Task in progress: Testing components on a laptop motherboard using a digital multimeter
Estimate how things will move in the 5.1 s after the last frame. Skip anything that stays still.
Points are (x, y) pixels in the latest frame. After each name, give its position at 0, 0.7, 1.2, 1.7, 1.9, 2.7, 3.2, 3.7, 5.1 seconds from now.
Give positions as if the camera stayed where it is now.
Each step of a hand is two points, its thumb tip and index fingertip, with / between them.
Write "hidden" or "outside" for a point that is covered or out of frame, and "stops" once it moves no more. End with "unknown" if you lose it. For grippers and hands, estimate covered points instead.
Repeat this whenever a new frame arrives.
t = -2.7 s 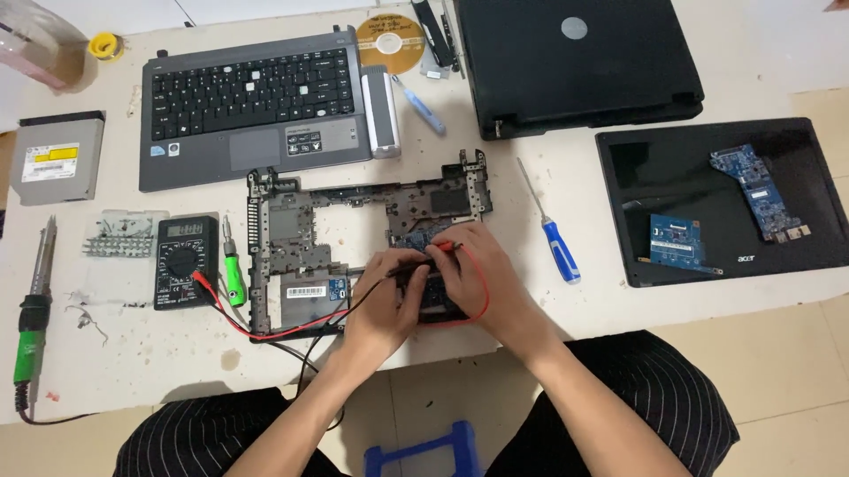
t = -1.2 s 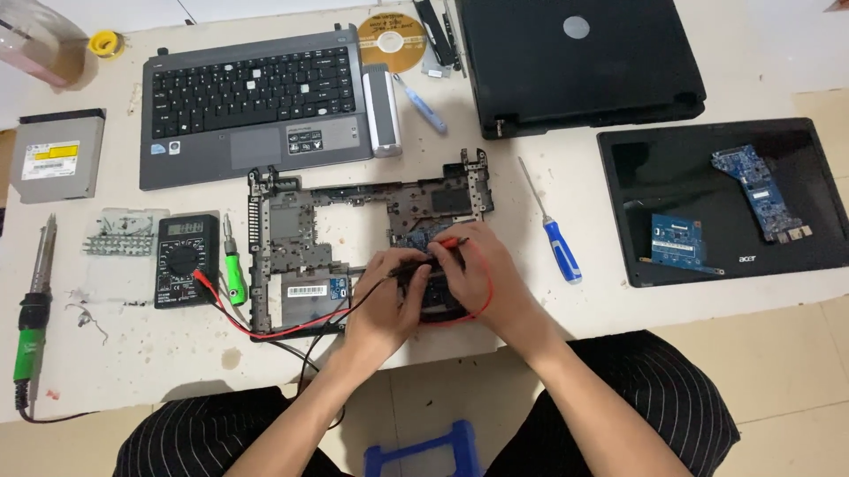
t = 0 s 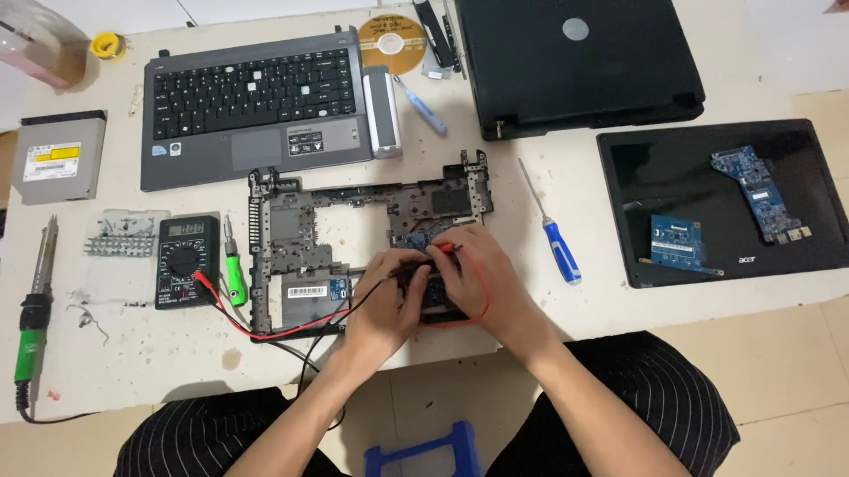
red multimeter probe: (446, 248) (451, 241) (444, 248) (451, 244) (463, 234) (473, 226) (464, 231) stops
black multimeter probe: (409, 266) (409, 266) (407, 267) (409, 266) (408, 266) (388, 257) (368, 243) (372, 246) (385, 251)
left hand: (426, 268)/(426, 262) (424, 267)/(425, 261) (426, 266)/(425, 261) (426, 268)/(426, 262) (424, 267)/(426, 264) (409, 258)/(413, 253) (379, 241)/(387, 237) (383, 243)/(393, 240) (398, 246)/(402, 247)
right hand: (428, 249)/(433, 249) (433, 238)/(437, 238) (429, 248)/(432, 249) (431, 243)/(435, 242) (436, 229)/(442, 229) (454, 218)/(452, 233) (446, 226)/(448, 239) stops

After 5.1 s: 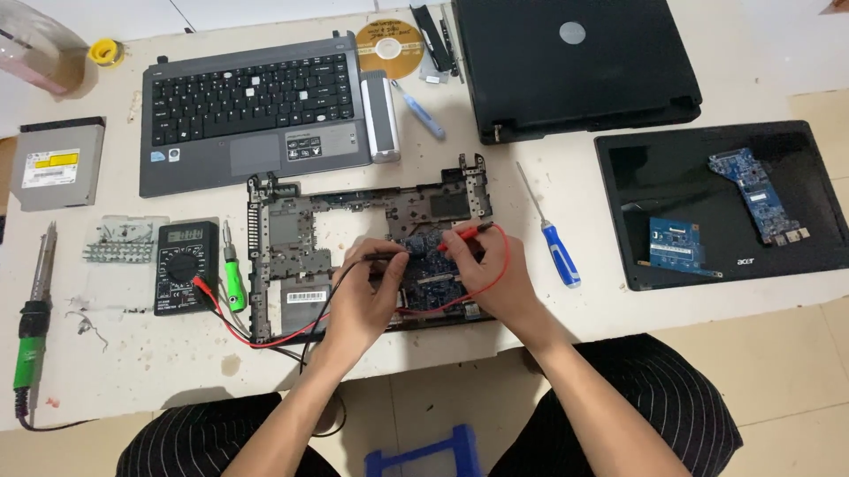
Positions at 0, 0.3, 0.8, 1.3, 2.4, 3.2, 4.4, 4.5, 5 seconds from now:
red multimeter probe: (466, 235) (466, 235) (465, 235) (464, 233) (466, 233) (465, 232) (450, 245) (453, 241) (457, 239)
right hand: (446, 230)/(448, 241) (448, 230)/(447, 240) (449, 228)/(446, 242) (445, 229)/(446, 246) (448, 228)/(450, 240) (447, 227)/(449, 238) (430, 241)/(436, 250) (433, 236)/(438, 248) (438, 235)/(441, 251)

